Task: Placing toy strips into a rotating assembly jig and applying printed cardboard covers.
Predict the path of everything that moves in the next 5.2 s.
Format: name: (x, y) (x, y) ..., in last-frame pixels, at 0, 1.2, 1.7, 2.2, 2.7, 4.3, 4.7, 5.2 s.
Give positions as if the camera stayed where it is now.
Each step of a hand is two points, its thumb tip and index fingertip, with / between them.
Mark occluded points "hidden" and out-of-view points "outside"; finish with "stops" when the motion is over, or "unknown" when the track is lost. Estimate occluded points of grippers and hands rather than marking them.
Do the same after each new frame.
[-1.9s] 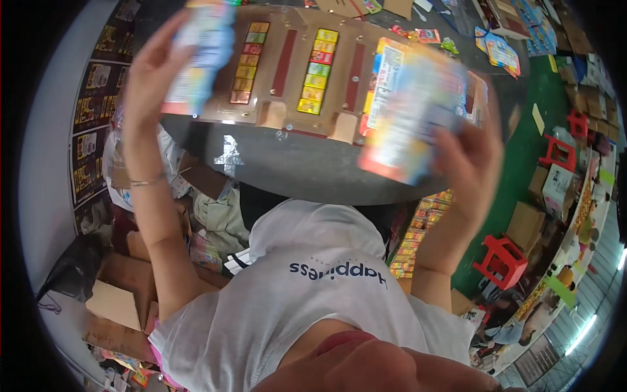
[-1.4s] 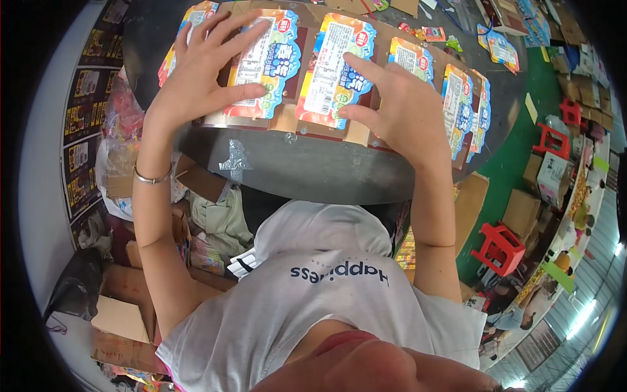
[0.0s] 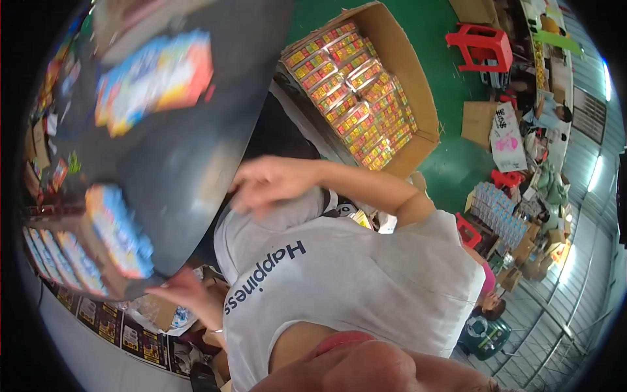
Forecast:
round dark rotating table: (167, 147) (158, 111) stops
brown four-slot jig: (137, 20) (109, 157) stops
printed cardboard cover: hidden hidden hidden (75, 270) (75, 270) (75, 270) (77, 246) (72, 216)
printed cardboard cover: (147, 83) outside outside outside outside outside outside (153, 31)
colorful toy strip: hidden (358, 79) (346, 81) (149, 163) (143, 60) (120, 83) stops
colorful toy strip: hidden hidden hidden (137, 195) (92, 202) (78, 169) stops
colorful toy strip: hidden hidden hidden (104, 243) (75, 251) (77, 233) (69, 227) (69, 227)
colorful toy strip: hidden (356, 81) (327, 93) (113, 222) (79, 244) (81, 249) (82, 255) (82, 255)
left hand: (146, 290)/(144, 261) (81, 293)/(69, 256) (363, 150)/(345, 86) (144, 203)/(128, 173) (85, 221)/(78, 193) (73, 248)/(73, 253) (77, 251)/(73, 254) (61, 229)/(42, 218)
right hand: (255, 181)/(237, 167) (372, 78)/(358, 71) (354, 115)/(322, 84) (149, 168)/(150, 156) (132, 58)/(146, 52) (85, 202)/(74, 182) outside outside

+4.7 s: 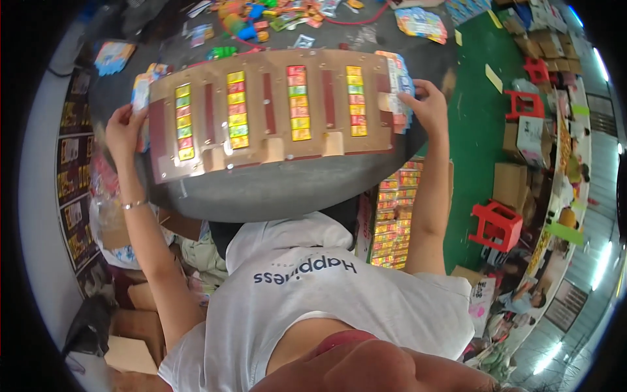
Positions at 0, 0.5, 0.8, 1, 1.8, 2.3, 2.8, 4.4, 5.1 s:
round dark rotating table: (274, 98) (274, 98) (274, 98) (274, 98) (274, 98) (274, 98) (273, 115) (218, 128) (267, 108)
brown four-slot jig: (267, 110) (267, 110) (267, 110) (267, 110) (267, 110) (267, 110) (284, 110) hidden hidden
brown four-slot jig: outside outside outside outside outside outside hidden (200, 86) (261, 107)
printed cardboard cover: (143, 106) (235, 99) (309, 100) (309, 102) (300, 93) (300, 93) (319, 103) hidden hidden
printed cardboard cover: (398, 88) (397, 107) (363, 100) (361, 101) (363, 99) (363, 99) (376, 102) hidden hidden
printed cardboard cover: hidden (158, 103) (158, 103) (158, 103) (119, 116) (186, 123) (191, 117) hidden hidden
printed cardboard cover: hidden hidden (400, 73) (400, 73) (419, 81) (242, 111) (254, 106) hidden hidden
printed cardboard cover: hidden hidden hidden hidden hidden hidden hidden (324, 48) (388, 109)
left hand: (142, 109)/(132, 105) (219, 90)/(208, 55) (298, 102)/(288, 70) (311, 122)/(289, 75) (114, 108)/(100, 98) (195, 110)/(179, 83) (177, 279)/(186, 274) (90, 143)/(97, 146) (211, 177)/(223, 148)
right hand: (402, 96)/(413, 85) (422, 102)/(430, 79) (377, 102)/(381, 82) (368, 124)/(379, 88) (425, 93)/(440, 82) (258, 110)/(255, 76) (434, 72)/(482, 84) (408, 217)/(408, 208) (409, 221)/(406, 210)

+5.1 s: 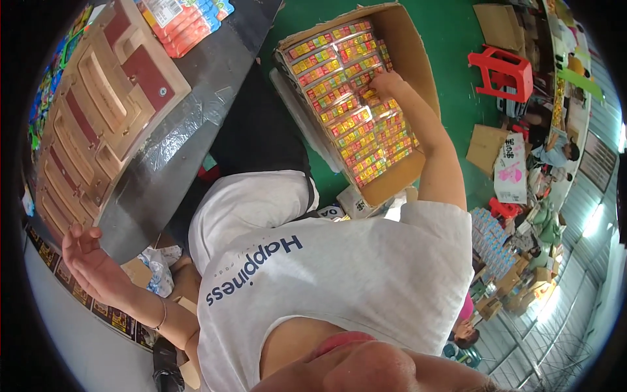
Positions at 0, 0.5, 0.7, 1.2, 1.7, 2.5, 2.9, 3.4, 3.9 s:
printed cardboard cover: hidden hidden hidden (51, 251) (51, 251) (51, 251) (51, 251) (51, 251) (52, 238)
printed cardboard cover: (176, 15) (176, 15) (176, 15) (176, 15) (176, 15) (176, 15) (176, 15) (176, 15) outside
colorful toy strip: (372, 90) (384, 59) (279, 98) (86, 224) (97, 86) (56, 132) stops
colorful toy strip: hidden hidden hidden (82, 227) (53, 203) (63, 163) stops
colorful toy strip: hidden hidden hidden hidden (44, 232) (58, 225) (54, 211) stops
colorful toy strip: (372, 90) (382, 59) (251, 95) (68, 253) (41, 243) (55, 252) (48, 242) stops
left hand: (75, 267)/(69, 231) (199, 216)/(200, 161) (304, 173)/(268, 59) (96, 217)/(88, 184) (59, 201)/(58, 174) (67, 220)/(60, 197) (42, 217)/(58, 207) (51, 221)/(46, 222) (50, 229)/(44, 232)
right hand: (384, 99)/(375, 88) (378, 72)/(365, 54) (293, 112)/(264, 69) (98, 186)/(104, 170) (106, 66)/(128, 48) (65, 154)/(79, 135) (52, 183)/(63, 169) unknown

